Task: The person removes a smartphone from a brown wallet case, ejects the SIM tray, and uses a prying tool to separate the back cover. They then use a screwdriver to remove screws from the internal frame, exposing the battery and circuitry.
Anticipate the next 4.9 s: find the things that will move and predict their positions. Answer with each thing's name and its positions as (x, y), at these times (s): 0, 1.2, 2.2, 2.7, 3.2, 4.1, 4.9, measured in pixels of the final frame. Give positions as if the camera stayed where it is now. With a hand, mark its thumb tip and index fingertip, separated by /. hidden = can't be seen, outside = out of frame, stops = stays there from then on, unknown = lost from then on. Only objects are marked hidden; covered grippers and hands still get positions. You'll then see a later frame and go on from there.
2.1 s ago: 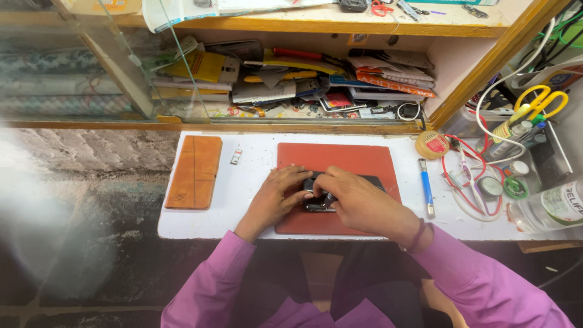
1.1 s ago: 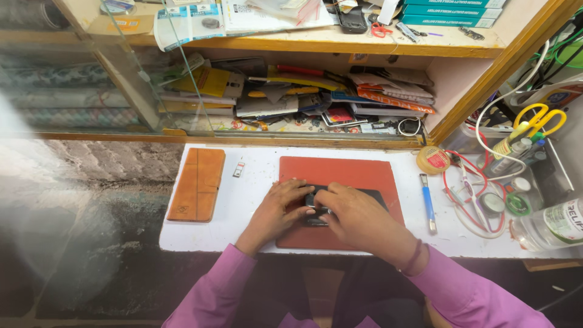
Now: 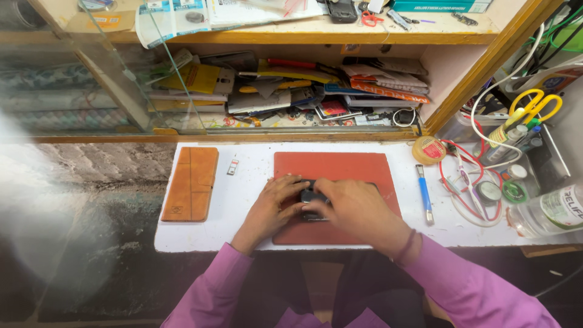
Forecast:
grey precision screwdriver: hidden (349, 210) (371, 194) (375, 193) (391, 202) (358, 214) (349, 227)
left hand: (307, 207)/(306, 183) (309, 215)/(307, 183) (327, 187)/(329, 189) (322, 208)/(316, 183) (315, 203)/(310, 181) (314, 187)/(310, 178) (309, 215)/(307, 187)
right hand: (319, 210)/(318, 197) (352, 218)/(345, 207) (370, 203)/(380, 191) (375, 201)/(386, 189) (389, 209)/(400, 196) (356, 218)/(361, 208) (348, 233)/(354, 222)

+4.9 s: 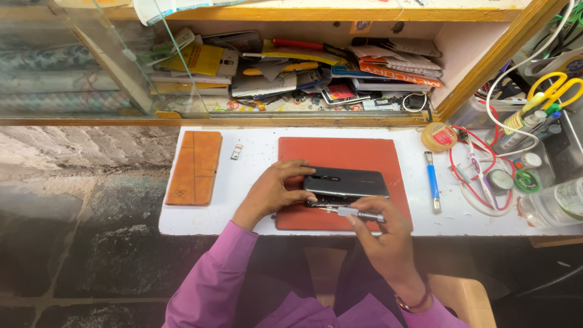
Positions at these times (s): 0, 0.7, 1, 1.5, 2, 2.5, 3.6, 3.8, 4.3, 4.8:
grey precision screwdriver: (354, 213) (340, 201) (338, 200) (314, 192) hidden hidden hidden (309, 187) (330, 190) (353, 191)
left hand: (313, 200)/(312, 172) (303, 194)/(311, 172) (302, 194)/(311, 173) (301, 193)/(309, 175) (304, 193)/(304, 185) (301, 193)/(305, 182) (291, 181)/(302, 167) (284, 178)/(292, 166) (286, 189)/(290, 181) (294, 191)/(295, 186)
right hand: (352, 218)/(360, 208) (337, 206)/(342, 195) (335, 204)/(341, 193) (315, 197)/(314, 184) (298, 191)/(300, 181) (298, 188)/(300, 176) (306, 198)/(303, 179) (306, 196)/(307, 179) (333, 197)/(329, 183) (354, 199)/(361, 188)

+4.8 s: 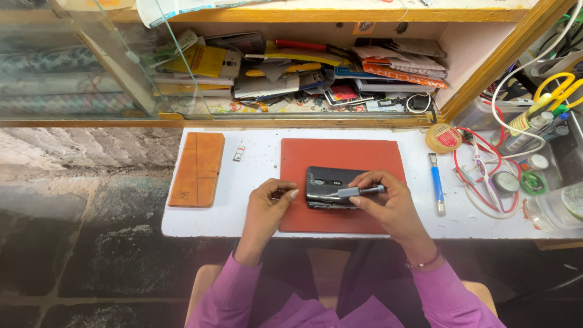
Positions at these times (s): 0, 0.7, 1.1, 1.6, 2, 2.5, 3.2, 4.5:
grey precision screwdriver: (355, 191) (362, 189) (366, 188) (386, 190) (389, 200) (345, 191) (335, 192) hidden
black phone back cover: (346, 185) (346, 185) (346, 185) (347, 179) (353, 174) stops
left hand: (296, 192)/(297, 187) (325, 189)/(326, 187) (318, 184)/(323, 178) (313, 194)/(315, 171) (316, 179)/(315, 167) (313, 178)/(316, 166) (312, 179)/(315, 166) (304, 173)/(306, 173)
right hand: (356, 200)/(363, 188) (362, 196)/(372, 186) (364, 197)/(375, 185) (385, 198)/(396, 186) (385, 206)/(396, 196) (342, 195)/(348, 184) (331, 197)/(337, 186) (300, 180)/(304, 170)

